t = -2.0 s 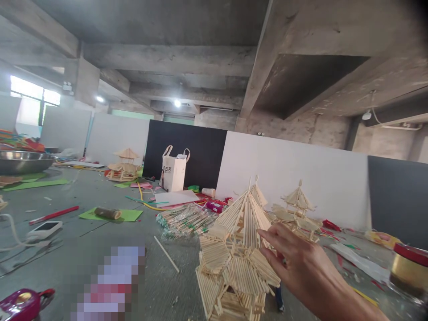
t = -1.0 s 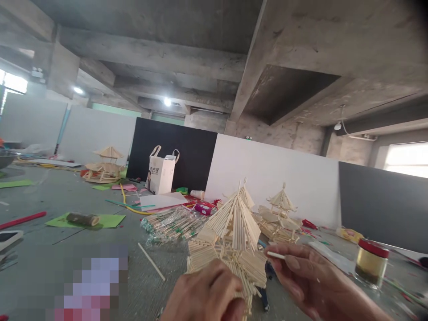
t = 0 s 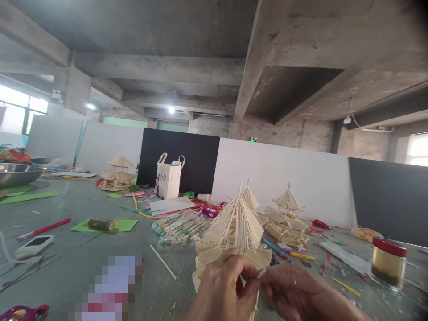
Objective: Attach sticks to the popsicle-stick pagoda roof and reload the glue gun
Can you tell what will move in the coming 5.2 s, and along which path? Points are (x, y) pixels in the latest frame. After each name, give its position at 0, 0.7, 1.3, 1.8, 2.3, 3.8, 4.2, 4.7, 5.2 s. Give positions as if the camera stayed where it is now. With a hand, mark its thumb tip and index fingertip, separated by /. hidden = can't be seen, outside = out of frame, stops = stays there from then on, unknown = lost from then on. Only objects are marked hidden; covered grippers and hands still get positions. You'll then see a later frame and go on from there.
short wooden stick: (261, 273) (260, 273) (261, 270) (260, 274) (256, 248) (249, 241) stops
left hand: (253, 282)/(256, 283) (252, 280)/(256, 285) (263, 280)/(256, 287) (267, 285)/(259, 293) (259, 267)/(251, 276) (240, 247)/(237, 256) (238, 249)/(236, 256) (240, 253)/(237, 257) (241, 252)/(238, 256)
right hand: (265, 271)/(262, 292) (264, 264)/(267, 291) (269, 280)/(259, 262) (272, 285)/(254, 264) (263, 257)/(254, 245) (256, 249)/(251, 247) (257, 248)/(248, 240) (261, 246)/(246, 243) (262, 247)/(249, 247)

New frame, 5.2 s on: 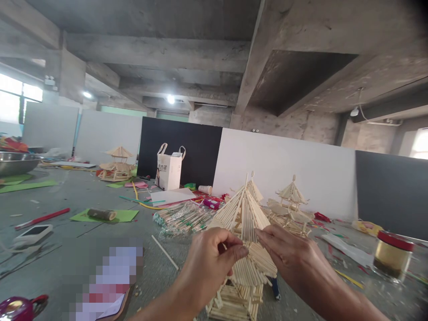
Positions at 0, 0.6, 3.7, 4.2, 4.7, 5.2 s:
left hand: (248, 247)/(244, 251) (242, 238)/(239, 244) unknown

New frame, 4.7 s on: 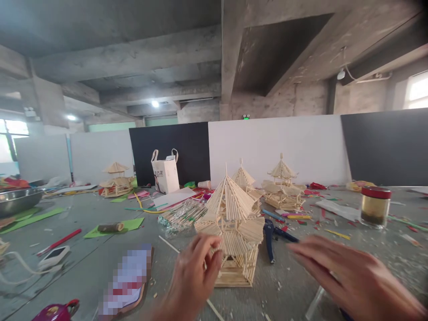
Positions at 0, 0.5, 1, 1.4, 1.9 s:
left hand: (219, 253)/(223, 246) (226, 208)/(233, 199) (229, 202)/(237, 196) (235, 211)/(240, 210) (237, 216)/(239, 214)
right hand: (302, 266)/(287, 254) (246, 220)/(240, 222) (238, 221)/(236, 221) stops

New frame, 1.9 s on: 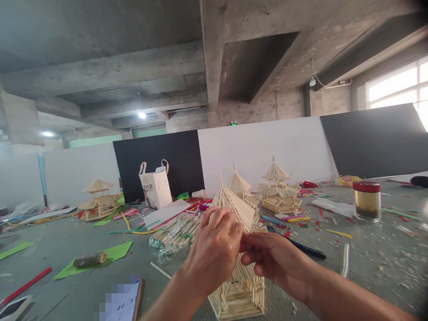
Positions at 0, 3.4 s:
left hand: (239, 234)/(241, 231) outside
right hand: (241, 236)/(236, 239) outside

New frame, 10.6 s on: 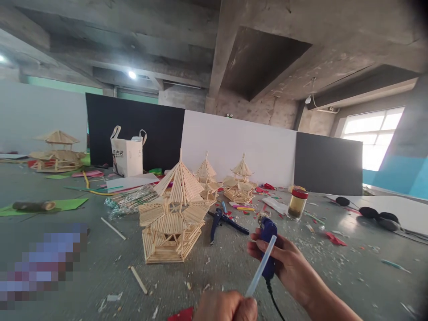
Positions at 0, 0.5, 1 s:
blue hot glue gun: (267, 239) (275, 233) (275, 226)
right hand: (259, 240)/(257, 233) (262, 237)/(268, 227) (262, 240)/(270, 229)

